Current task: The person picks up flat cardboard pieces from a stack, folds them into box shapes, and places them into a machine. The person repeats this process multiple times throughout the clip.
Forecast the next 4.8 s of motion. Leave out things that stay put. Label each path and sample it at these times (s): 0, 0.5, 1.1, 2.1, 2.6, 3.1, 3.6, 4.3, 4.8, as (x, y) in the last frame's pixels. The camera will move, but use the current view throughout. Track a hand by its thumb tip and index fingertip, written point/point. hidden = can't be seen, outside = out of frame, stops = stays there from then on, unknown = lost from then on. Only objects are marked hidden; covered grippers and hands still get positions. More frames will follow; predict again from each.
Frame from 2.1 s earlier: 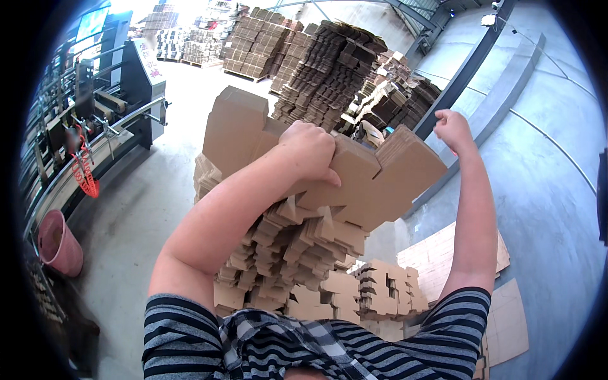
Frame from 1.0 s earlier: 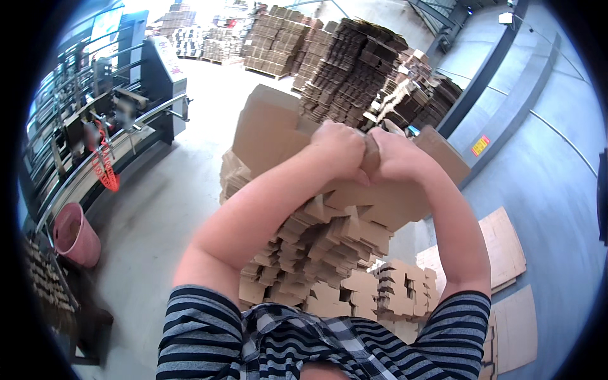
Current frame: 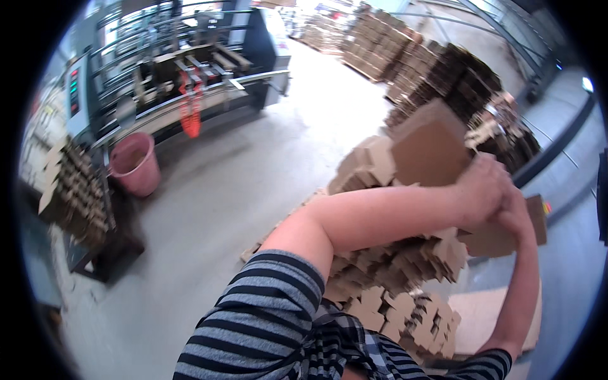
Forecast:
bundle of flat brown cardboard blanks: (465, 185) (484, 23) outside (170, 25) (164, 25) (160, 41) (159, 55) stops
left hand: (480, 210)/(486, 189) (395, 258)/(422, 248) (110, 188)/(99, 178) (108, 138)/(98, 134) (109, 117)/(103, 111) (114, 124)/(109, 119) (117, 128)/(112, 123) (118, 127)/(116, 126) (119, 123)/(117, 124)
right hand: (479, 201)/(486, 173) (495, 73)/(520, 70) outside (174, 21)/(178, 23) (167, 21)/(171, 23) (162, 39)/(164, 41) (161, 53)/(164, 57) (175, 49)/(181, 55) (171, 50)/(174, 55)

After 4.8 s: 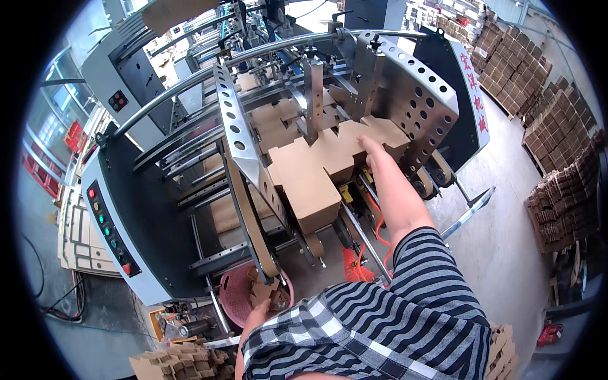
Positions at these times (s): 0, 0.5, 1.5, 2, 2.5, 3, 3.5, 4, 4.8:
left hand: (278, 315)/(268, 301) (283, 319)/(275, 303) outside outside unknown
right hand: (355, 134)/(359, 140) (371, 162)/(380, 171) outside outside unknown

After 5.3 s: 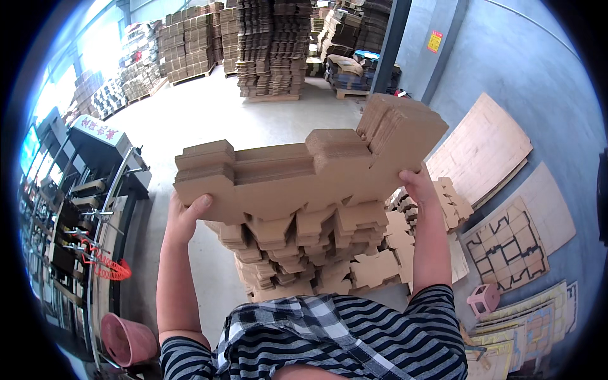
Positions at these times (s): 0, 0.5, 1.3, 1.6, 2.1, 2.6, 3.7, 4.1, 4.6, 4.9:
left hand: (209, 199)/(208, 180) (270, 195)/(235, 119) (311, 188)/(292, 139) (308, 191)/(295, 139) (312, 190)/(297, 139) (315, 189)/(297, 143) (308, 178)/(290, 143) (310, 189)/(297, 137) (314, 187)/(297, 145) (316, 187)/(298, 148)
right hand: (402, 174)/(398, 152) (402, 173)/(398, 154) (400, 175)/(403, 151) (401, 183)/(404, 160) (379, 159)/(380, 154) (382, 158)/(381, 158) (410, 174)/(409, 173) (340, 92)/(336, 87) (372, 121)/(370, 126) (371, 127)/(370, 128)

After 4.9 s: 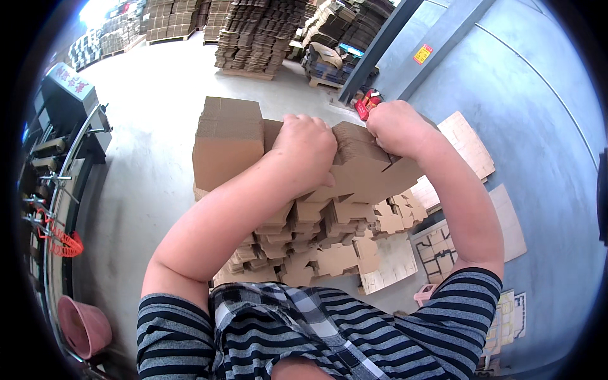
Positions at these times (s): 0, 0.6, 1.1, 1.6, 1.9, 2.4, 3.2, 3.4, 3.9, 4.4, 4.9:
right hand: (388, 134)/(386, 134) (394, 122)/(391, 123) (392, 129)/(392, 132) (390, 130)/(385, 133) (391, 136)/(388, 140) (384, 140)/(379, 138) (375, 122)/(378, 123) (400, 76)/(397, 76) (430, 130)/(434, 134) (435, 101)/(437, 105) (422, 116)/(424, 122)

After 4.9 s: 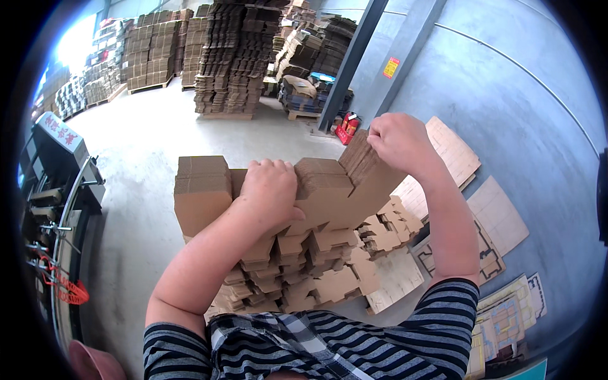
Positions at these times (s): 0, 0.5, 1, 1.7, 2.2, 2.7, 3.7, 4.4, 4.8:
left hand: (296, 217)/(283, 167) (296, 216)/(282, 166) (310, 211)/(284, 157) (307, 212)/(287, 158) (309, 216)/(288, 163) stops
right hand: (378, 135)/(383, 140) (415, 161)/(398, 150) (382, 188)/(379, 167) (380, 181)/(394, 139) (373, 176)/(385, 134) (386, 155)/(388, 151) (394, 135)/(399, 137) (403, 138)/(407, 143) (396, 155)/(397, 154)

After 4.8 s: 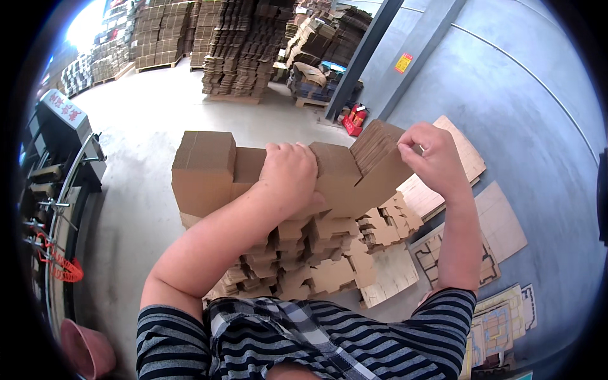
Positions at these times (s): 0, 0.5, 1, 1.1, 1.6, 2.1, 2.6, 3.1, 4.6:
bundle of flat brown cardboard blanks: (306, 184) (303, 183) (300, 181) (297, 170) (186, 12) (53, 106) hidden hidden hidden
left hand: (316, 201)/(295, 159) (315, 200)/(295, 159) (317, 197)/(300, 163) (314, 184)/(298, 155) (232, 296)/(242, 276) (79, 339)/(62, 322) unknown
right hand: (407, 148)/(408, 148) (335, 175)/(335, 128) (327, 188)/(327, 148) (324, 180)/(326, 138) (218, 81)/(262, 22) (57, 116)/(67, 102) unknown

